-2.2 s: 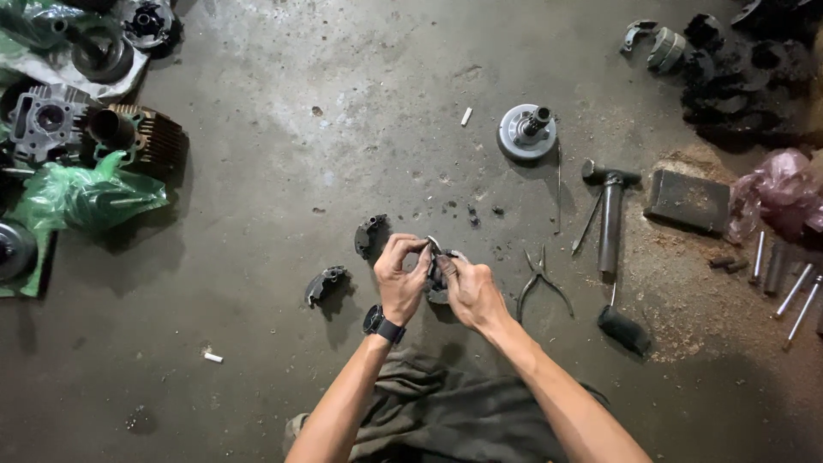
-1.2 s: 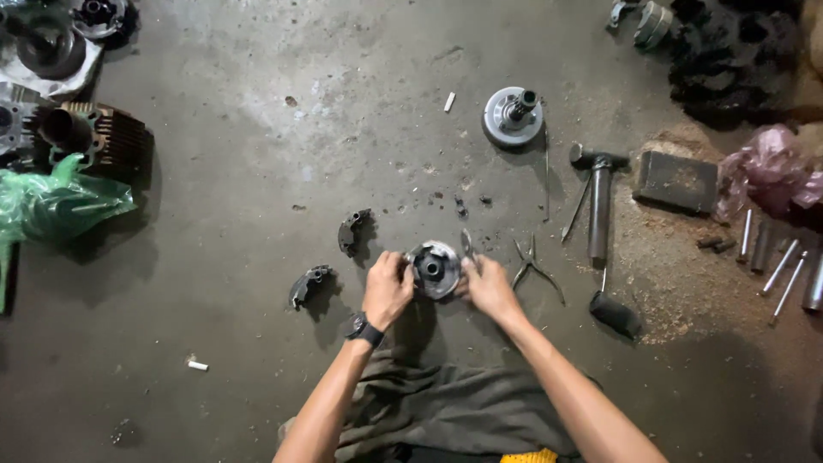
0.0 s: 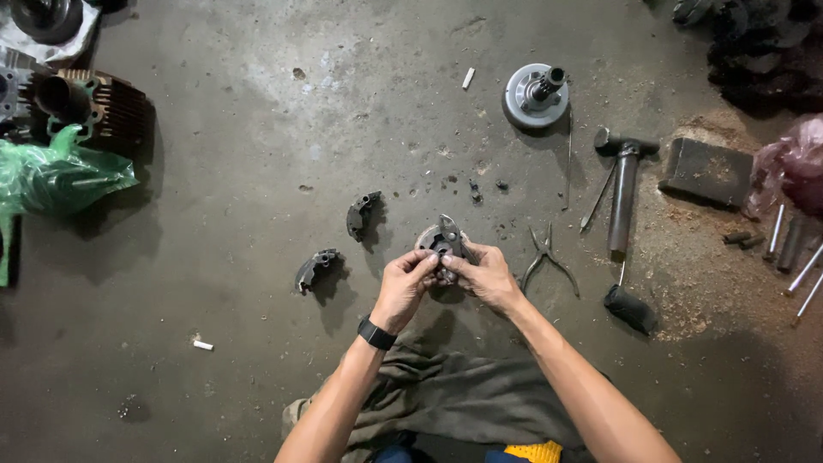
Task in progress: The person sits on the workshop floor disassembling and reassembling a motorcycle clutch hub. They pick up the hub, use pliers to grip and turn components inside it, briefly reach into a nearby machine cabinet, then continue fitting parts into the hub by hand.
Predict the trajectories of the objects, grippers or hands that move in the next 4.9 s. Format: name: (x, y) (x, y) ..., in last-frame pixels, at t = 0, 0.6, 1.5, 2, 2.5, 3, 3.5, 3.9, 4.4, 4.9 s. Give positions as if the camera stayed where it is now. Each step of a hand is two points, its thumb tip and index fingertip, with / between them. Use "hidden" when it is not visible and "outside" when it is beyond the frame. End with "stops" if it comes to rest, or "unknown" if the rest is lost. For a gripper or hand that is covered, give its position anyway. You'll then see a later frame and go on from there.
silver slip-joint pliers: (457, 243) (484, 243) (486, 246) (477, 258) (479, 255) (500, 247) (489, 255) (486, 258) (477, 264) (480, 257)
left hand: (430, 258)/(436, 255) (424, 243)/(425, 233) (444, 236)/(446, 229) (445, 244)/(446, 228) (447, 240)/(448, 228) (440, 222)/(435, 222) (441, 225)/(441, 220) (451, 229)/(446, 228) (446, 245)/(448, 230) (449, 245)/(451, 230)
right hand: (447, 258)/(441, 256) (485, 243)/(478, 259) (483, 243)/(483, 241) (476, 242)/(472, 259) (477, 236)/(475, 252) (505, 234)/(494, 244) (493, 241)/(483, 251) (489, 246)/(481, 255) (481, 247)/(474, 259) (481, 240)/(476, 255)

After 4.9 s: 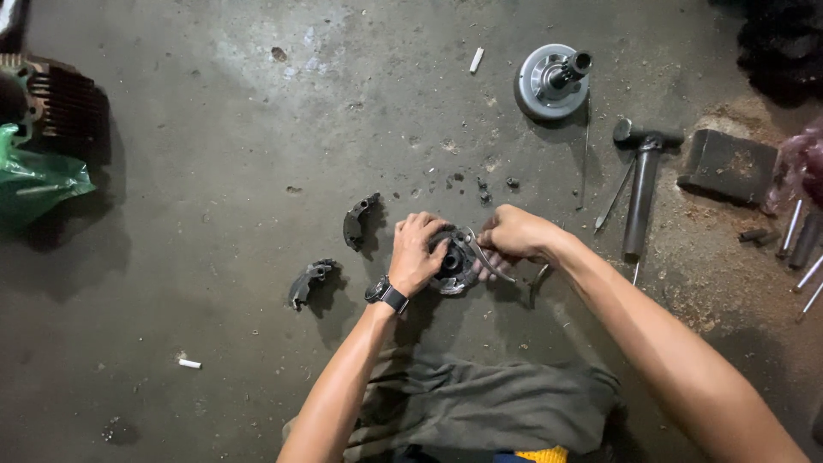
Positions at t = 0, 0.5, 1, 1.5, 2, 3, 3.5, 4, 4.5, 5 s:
silver slip-joint pliers: (481, 256) (480, 249) (480, 247) (480, 245) (463, 216) (488, 239) (460, 273) (453, 279) (454, 286) (484, 228)
small dark clutch spring: (485, 198) (485, 198) (485, 198) (485, 198) (485, 198) (455, 217) (441, 263) (441, 273) (444, 278) (427, 254)
left hand: (447, 244)/(449, 227) (447, 243)/(449, 228) (447, 244)/(449, 227) (449, 251)/(445, 224) (452, 291)/(429, 233) (446, 222)/(451, 206) (439, 274)/(444, 263) (444, 284)/(450, 272) (441, 281)/(445, 272) (420, 255)/(418, 250)
right hand: (482, 237)/(477, 254) (476, 237)/(476, 254) (474, 238)/(483, 255) (477, 235)/(488, 256) (460, 222)/(466, 227) (494, 248)/(487, 251) (459, 290)/(461, 291) (449, 293)/(459, 290) (446, 302)/(455, 300) (474, 238)/(470, 232)

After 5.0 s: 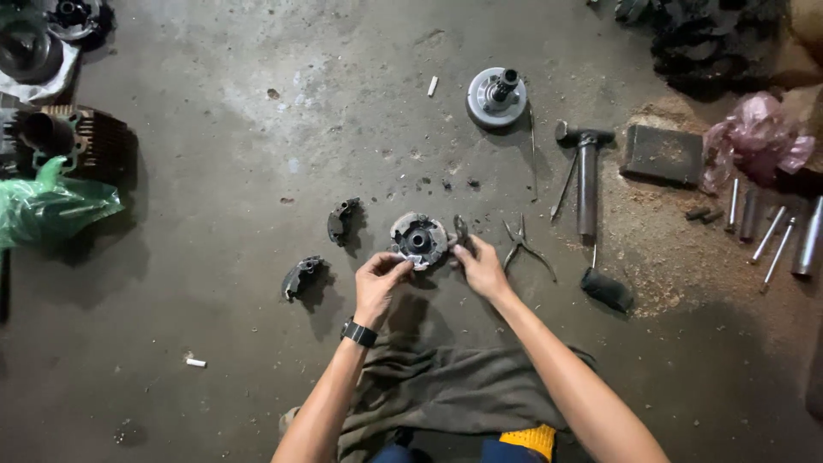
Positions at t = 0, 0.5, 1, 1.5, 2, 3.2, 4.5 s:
silver slip-joint pliers: (464, 239) (451, 259) (460, 250) (457, 265) (453, 257) (485, 235) (437, 267)
small dark clutch spring: (411, 261) (429, 269) (423, 267) hidden hidden hidden hidden
small dark clutch spring: (447, 185) (447, 185) (447, 185) (447, 185) (447, 185) (438, 180) (424, 253)
left hand: (406, 263)/(404, 259) (426, 274)/(427, 271) (421, 272)/(421, 268) (421, 260)/(418, 252) (426, 262)/(423, 251) (432, 199)/(437, 189) (421, 263)/(425, 253)
right hand: (456, 248)/(452, 244) (438, 268)/(435, 266) (449, 259)/(446, 264) (449, 272)/(450, 282) (445, 261)/(448, 269) (476, 249)/(469, 251) (429, 277)/(447, 286)

